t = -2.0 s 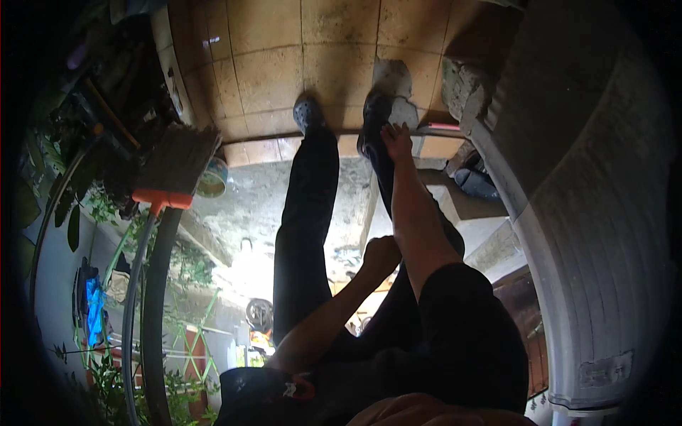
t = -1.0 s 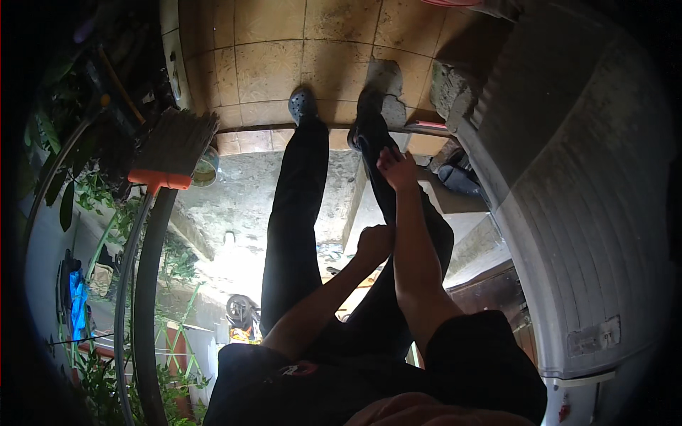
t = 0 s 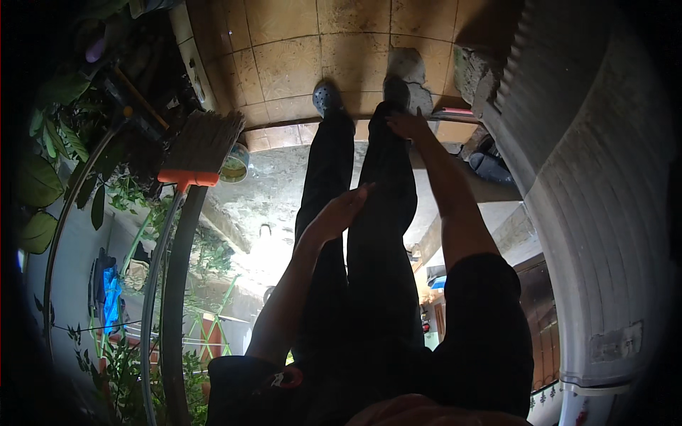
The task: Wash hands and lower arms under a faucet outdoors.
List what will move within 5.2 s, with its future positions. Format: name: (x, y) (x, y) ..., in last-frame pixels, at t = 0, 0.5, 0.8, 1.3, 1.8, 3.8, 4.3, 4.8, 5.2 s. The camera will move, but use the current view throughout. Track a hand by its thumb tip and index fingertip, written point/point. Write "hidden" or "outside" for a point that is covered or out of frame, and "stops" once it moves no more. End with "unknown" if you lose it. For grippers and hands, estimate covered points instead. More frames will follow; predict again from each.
left hand: (370, 198)/(370, 189) (385, 227)/(372, 187) (349, 218)/(324, 186) (321, 218)/(312, 209) (302, 228)/(283, 226) (295, 50)/(293, 49) (335, 61)/(345, 75) outside/(265, 9) outside
right hand: (389, 124)/(389, 116) (397, 126)/(404, 119) (378, 181)/(377, 159) (413, 172)/(418, 163) (420, 217)/(429, 208) unknown

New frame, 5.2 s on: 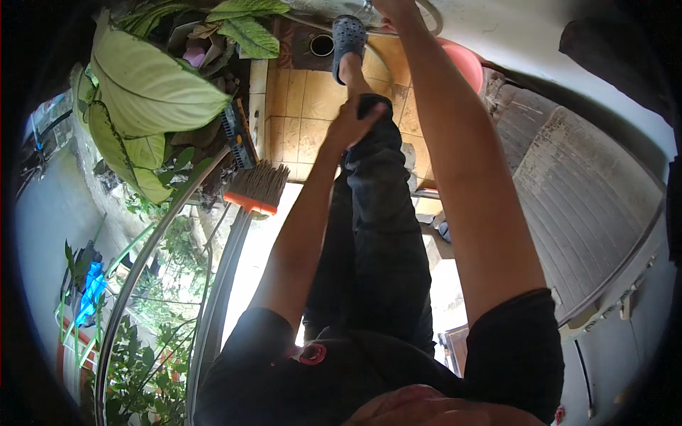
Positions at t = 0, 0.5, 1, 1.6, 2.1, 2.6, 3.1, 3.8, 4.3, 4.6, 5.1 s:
left hand: (390, 114)/(370, 89) (400, 136)/(373, 99) unknown
right hand: outside/(396, 5) (344, 7)/(361, 16) (382, 13)/(391, 8) (389, 8)/(395, 5) (385, 3)/(391, 1) (379, 6)/(382, 1) (391, 6)/(397, 3) (385, 6)/(390, 1) (394, 10)/outside (396, 9)/(398, 0) (399, 5)/outside

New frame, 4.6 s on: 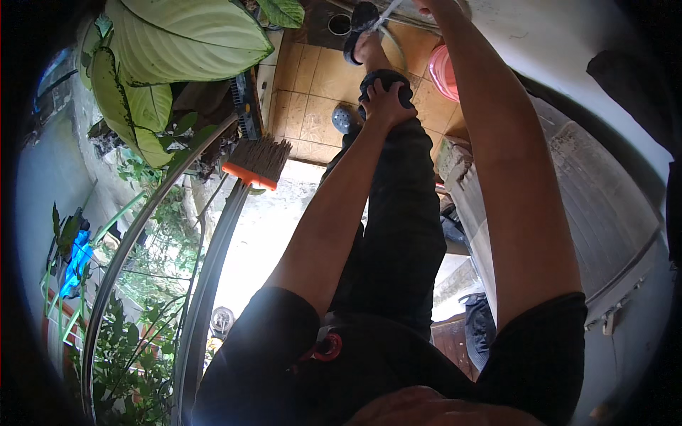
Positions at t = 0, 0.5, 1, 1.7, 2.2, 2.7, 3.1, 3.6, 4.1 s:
left hand: (409, 114)/(394, 84) (418, 114)/(404, 84) (411, 118)/(395, 91) (407, 128)/(389, 102) (386, 126)/(372, 100) (355, 164)/(362, 134) (378, 153)/(377, 121) (376, 101)/(361, 76) (387, 118)/(380, 91)

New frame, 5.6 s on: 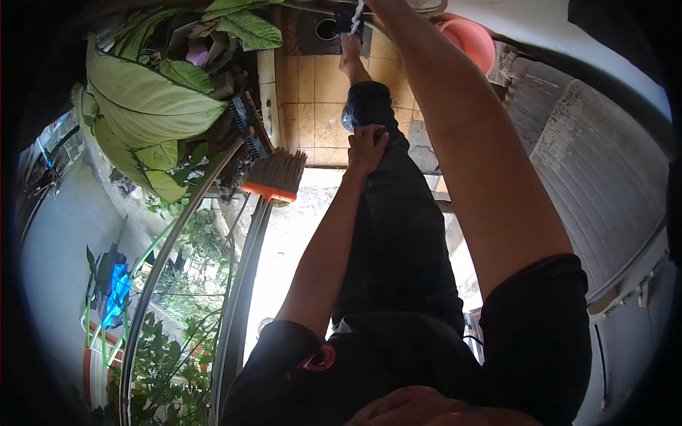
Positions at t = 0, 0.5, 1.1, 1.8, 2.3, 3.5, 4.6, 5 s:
left hand: (388, 136)/(381, 128) (386, 134)/(379, 127) (387, 135)/(383, 132) (363, 187)/(347, 179) (340, 193)/(341, 196) (363, 145)/(368, 149) (370, 160)/(363, 158) (370, 156)/(366, 146)
right hand: outside outside outside outside (367, 26)/(379, 22) (408, 127)/(415, 129) (399, 139)/(401, 135) (408, 134)/(409, 130)

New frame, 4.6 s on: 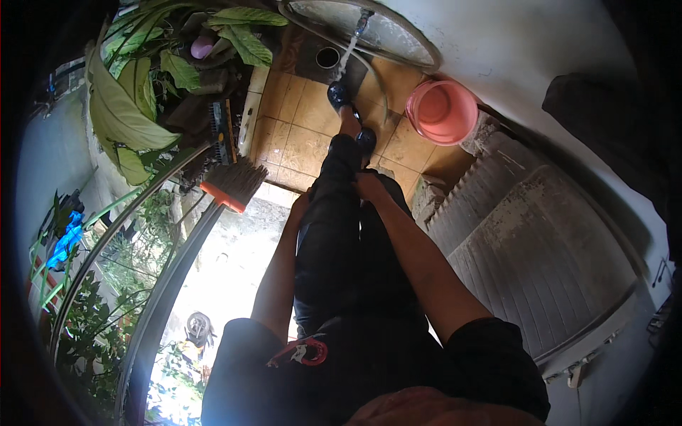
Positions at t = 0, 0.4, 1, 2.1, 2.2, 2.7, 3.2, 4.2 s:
left hand: (320, 195)/(316, 191) (321, 192)/(320, 181) (313, 187)/(316, 184) (318, 204)/(322, 202) (318, 206)/(322, 202) (322, 205)/(324, 201) (319, 201)/(322, 195) (325, 180)/(326, 175)
right hand: (353, 182)/(357, 179) (360, 181)/(363, 177) (360, 181)/(365, 172) (360, 202)/(366, 200) (360, 202)/(365, 199) (362, 202)/(367, 199) (361, 197)/(366, 195) (378, 180)/(384, 179)

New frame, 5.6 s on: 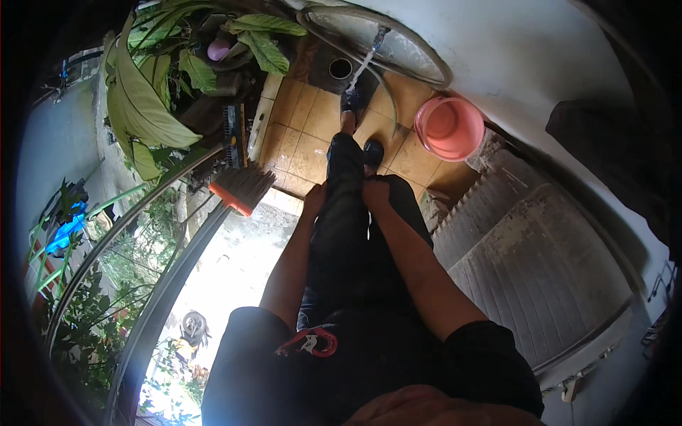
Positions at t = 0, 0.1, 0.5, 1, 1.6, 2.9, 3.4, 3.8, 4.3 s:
left hand: (329, 186)/(325, 190) (325, 186)/(322, 191) (323, 200)/(327, 196) (321, 206)/(324, 198) (326, 210)/(330, 208) (322, 194)/(325, 193) (317, 203)/(315, 204) (313, 221)/(314, 222) (309, 219)/(310, 220)
right hand: (368, 187)/(369, 188) (366, 188)/(367, 189) (368, 202)/(367, 193) unknown

